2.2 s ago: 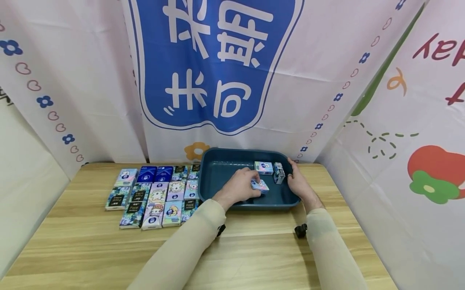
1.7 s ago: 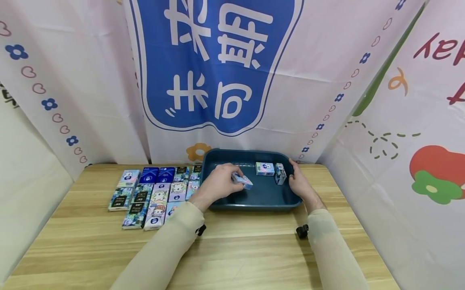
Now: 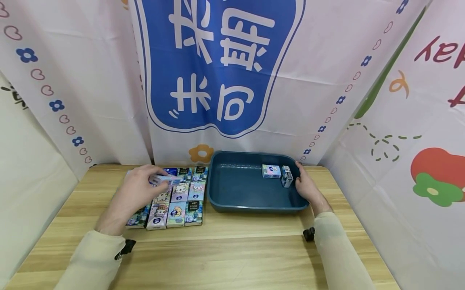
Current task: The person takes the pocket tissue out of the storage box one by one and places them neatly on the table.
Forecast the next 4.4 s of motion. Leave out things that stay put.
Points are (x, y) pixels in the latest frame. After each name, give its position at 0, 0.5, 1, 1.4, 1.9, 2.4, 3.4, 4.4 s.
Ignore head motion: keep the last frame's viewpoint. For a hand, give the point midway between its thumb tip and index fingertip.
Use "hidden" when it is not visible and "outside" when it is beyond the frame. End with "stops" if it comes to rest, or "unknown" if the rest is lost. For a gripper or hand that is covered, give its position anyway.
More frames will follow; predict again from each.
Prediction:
light blue and pink cartoon tissue pack: (164, 178) (140, 188) (116, 205) (116, 211) (118, 211) (118, 215) hidden (118, 215)
left hand: (163, 180) (139, 189) (117, 205) (112, 209) (112, 208) (112, 224) (158, 197) (209, 187)

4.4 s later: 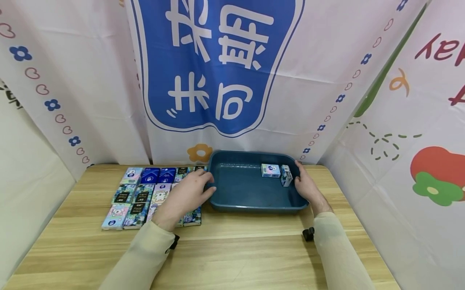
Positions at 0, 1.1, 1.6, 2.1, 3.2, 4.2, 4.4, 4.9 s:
blue-green floral tissue pack with black label: (286, 175) (286, 175) (286, 175) (289, 178) (287, 175) (275, 190) (271, 189) (263, 186)
left hand: (208, 187) (259, 179) (274, 179) (283, 178) (280, 179) (272, 183) (267, 182) (258, 177)

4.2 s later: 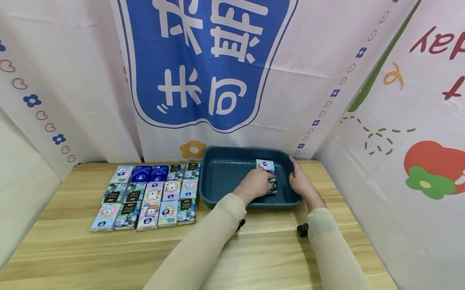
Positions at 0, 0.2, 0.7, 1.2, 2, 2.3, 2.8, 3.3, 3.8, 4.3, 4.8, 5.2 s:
blue-green floral tissue pack with black label: (270, 186) (266, 185) (259, 183) (244, 183) (216, 193) (207, 198) (194, 216) (188, 234) (184, 237) (183, 235) (178, 235) (178, 235)
left hand: (267, 180) (262, 179) (253, 174) (239, 175) (211, 187) (201, 193) (189, 212) (185, 228) (178, 229) (186, 225) (209, 211) (227, 198)

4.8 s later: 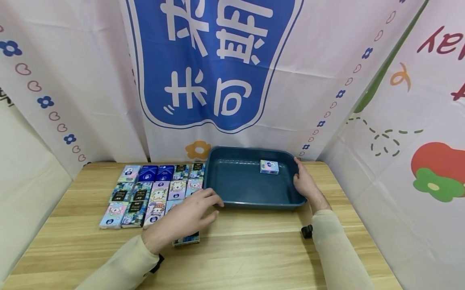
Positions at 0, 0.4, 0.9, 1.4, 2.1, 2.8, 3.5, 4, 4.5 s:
pastel tissue pack with blue logo: (269, 167) (269, 167) (269, 167) (269, 167) (270, 167) (273, 171) (273, 180) (272, 187) (267, 189)
left hand: (214, 210) (231, 198) (250, 186) (262, 177) (266, 172) (265, 175) (267, 182) (266, 189) (261, 190)

